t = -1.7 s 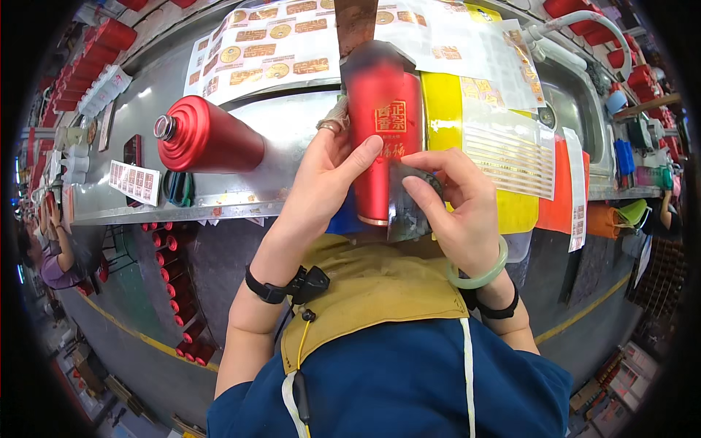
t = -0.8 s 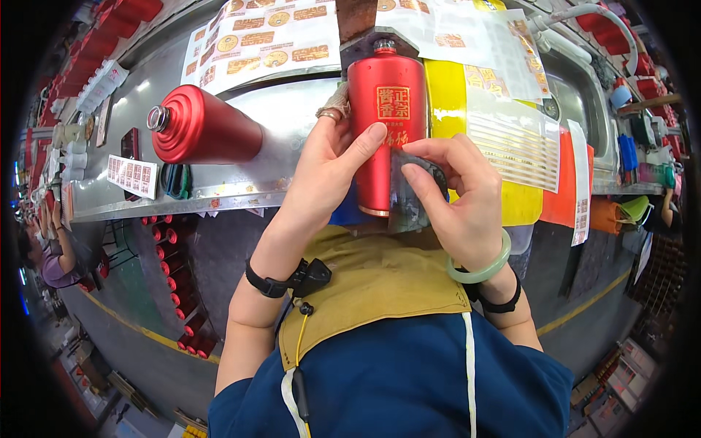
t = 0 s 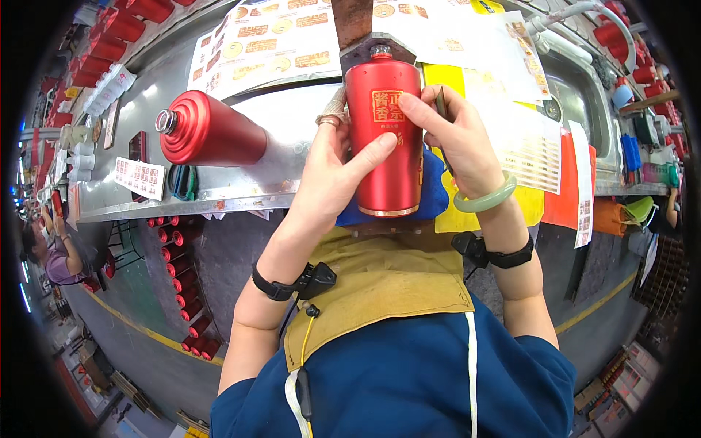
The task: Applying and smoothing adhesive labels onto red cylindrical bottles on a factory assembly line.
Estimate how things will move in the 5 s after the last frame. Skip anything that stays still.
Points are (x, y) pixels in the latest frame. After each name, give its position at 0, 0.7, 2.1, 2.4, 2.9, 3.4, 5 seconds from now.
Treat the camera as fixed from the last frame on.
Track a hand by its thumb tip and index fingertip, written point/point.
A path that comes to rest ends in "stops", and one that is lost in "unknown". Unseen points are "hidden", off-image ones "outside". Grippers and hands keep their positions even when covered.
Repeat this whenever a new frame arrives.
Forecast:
dark flat squeegee card: (442, 115) (441, 109) (412, 196) (410, 195) (461, 151) (435, 91) (391, 136)
left hand: (395, 137)/(362, 90) (397, 141)/(356, 89) (378, 129)/(353, 90) unknown
right hand: (403, 101)/(413, 109) (398, 105)/(411, 107) (416, 171)/(412, 153) (415, 172)/(413, 153) (478, 132)/(470, 113) (384, 91)/(409, 74) (413, 138)/(392, 122)

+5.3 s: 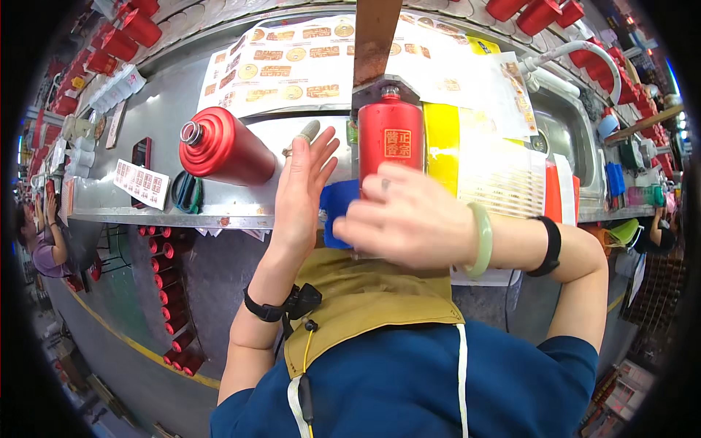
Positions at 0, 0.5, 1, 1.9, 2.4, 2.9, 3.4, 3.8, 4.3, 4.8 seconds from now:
red bottle with square gold emblem: (391, 159) (391, 159) (379, 172) (177, 333) (166, 289) (170, 269) (163, 271) stops
dark flat squeegee card: (399, 152) (405, 128) (420, 221) (218, 238) (222, 215) (216, 222) (220, 225) (224, 228) (229, 232) (244, 218)
left hand: (289, 140)/(318, 125) (310, 129)/(336, 118) (386, 106)/(383, 95) (182, 306)/(181, 302) (189, 287)/(182, 280) (190, 271)/(183, 265) (189, 266)/(185, 268) (294, 265)/(286, 263) (297, 285)/(296, 284) (281, 251)/(288, 248)
right hand: (372, 205)/(357, 197) (424, 143)/(406, 134) (384, 241)/(432, 156) (220, 240)/(187, 222) (226, 205)/(191, 194) (227, 211)/(191, 200) (205, 211)/(174, 200) (191, 210)/(183, 188) (229, 241)/(202, 216) (247, 209)/(211, 200)

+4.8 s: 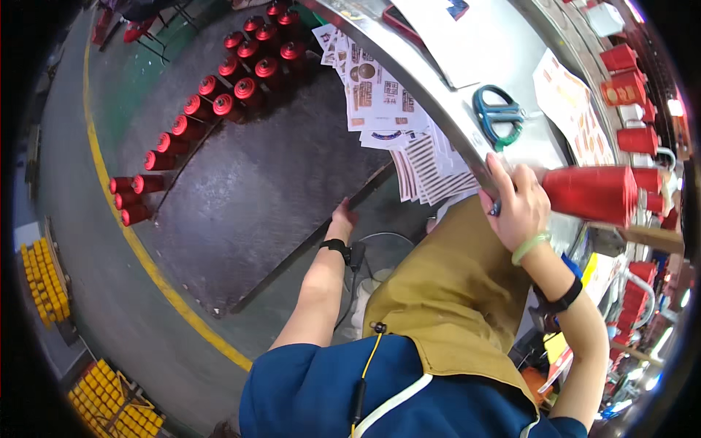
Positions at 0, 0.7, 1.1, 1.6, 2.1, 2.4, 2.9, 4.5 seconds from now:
red bottle with embossed face: (589, 194) (589, 194) (589, 194) (589, 194) (589, 194) (589, 194) (589, 194) (575, 270)
large dark rectangular board: (268, 181) (279, 187) (281, 183) (284, 186) (285, 190) (287, 194) (276, 193) hidden
left hand: (340, 199)/(345, 201) (337, 198)/(346, 220) (341, 199)/(345, 220) (352, 207)/(358, 228) (352, 211)/(357, 232) (362, 221)/(357, 227) (334, 186)/(331, 187) (611, 243)/(591, 244)
right hand: (488, 194)/(488, 154) (517, 215)/(535, 179) (507, 210)/(522, 168) (502, 210)/(520, 168) (515, 225)/(527, 187) (495, 214)/(505, 175) (482, 237)/(487, 189) (552, 318)/(602, 288)

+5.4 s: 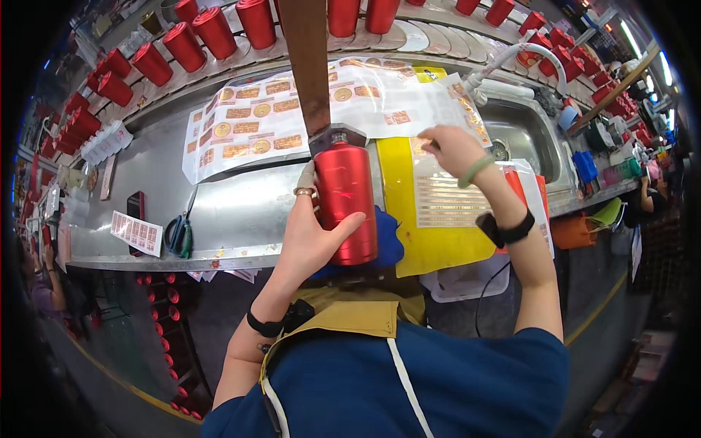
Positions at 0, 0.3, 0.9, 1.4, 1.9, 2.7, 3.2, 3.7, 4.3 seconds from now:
dark flat squeegee card: (434, 145) hidden hidden hidden hidden (389, 162) (376, 157) stops
left hand: (360, 218)/(320, 164) (355, 219)/(317, 165) (356, 215)/(319, 167) (354, 216)/(315, 166) (352, 219)/(312, 167) (364, 230)/(322, 166) (353, 208)/(316, 163) (356, 206)/(318, 165) (351, 204)/(322, 165)
right hand: (426, 147)/(424, 140) (443, 144)/(436, 140) (459, 156)/(453, 149) (482, 134)/(489, 137) (490, 146)/(503, 142) (362, 169)/(353, 161) (346, 162)/(340, 150) stops

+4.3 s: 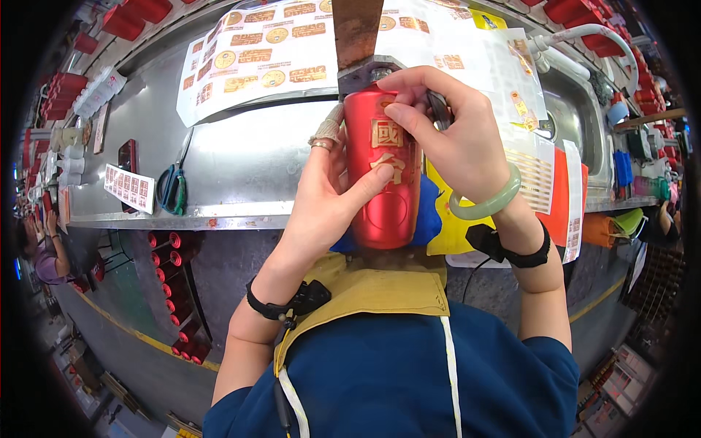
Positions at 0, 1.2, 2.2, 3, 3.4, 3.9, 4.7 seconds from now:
dark flat squeegee card: (438, 108) (439, 109) (444, 139) (451, 127) (438, 99) (432, 57) (438, 149)
left hand: (394, 169)/(357, 109) (395, 174)/(354, 112) (369, 127)/(347, 90) (370, 126)/(351, 89) (391, 139)/(354, 94) (375, 139)/(352, 99) (374, 143)/(356, 107)
right hand: (396, 109)/(389, 89) (396, 111)/(389, 90) (400, 125)/(409, 99) (399, 116)/(410, 95) (397, 91)/(405, 87) (444, 69)/(430, 46) (402, 146)/(404, 115)

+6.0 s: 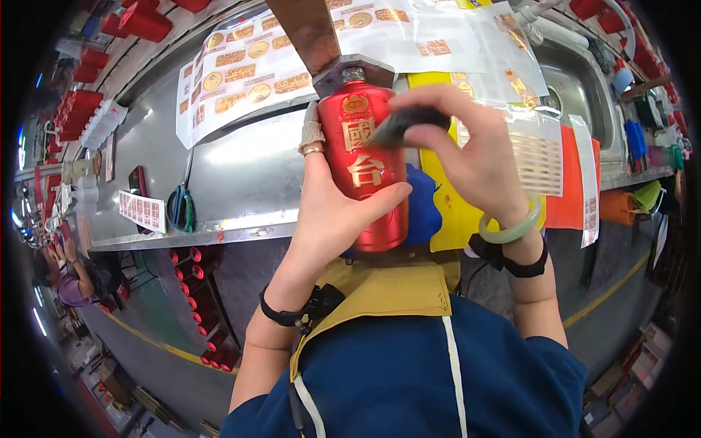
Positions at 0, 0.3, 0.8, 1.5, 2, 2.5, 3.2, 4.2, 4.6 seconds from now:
dark flat squeegee card: (403, 125) (382, 161) (346, 222) (453, 142) (456, 188) (432, 190) (456, 173) (429, 148) (429, 91)
left hand: (399, 175)/(338, 114) (271, 143)/(327, 112) (265, 151)/(330, 121) (359, 189)/(336, 121) (361, 189)/(341, 133) (367, 183)/(353, 141) (356, 187)/(330, 139) (357, 156)/(325, 110) (300, 141)/(337, 117)
right hand: (422, 126)/(404, 103) (375, 216)/(355, 212) (382, 195)/(360, 190) (467, 141)/(476, 99) (399, 193)/(443, 172) (386, 185)/(390, 161) (400, 181)/(417, 170) (398, 135)/(402, 139) (423, 116)/(417, 91)

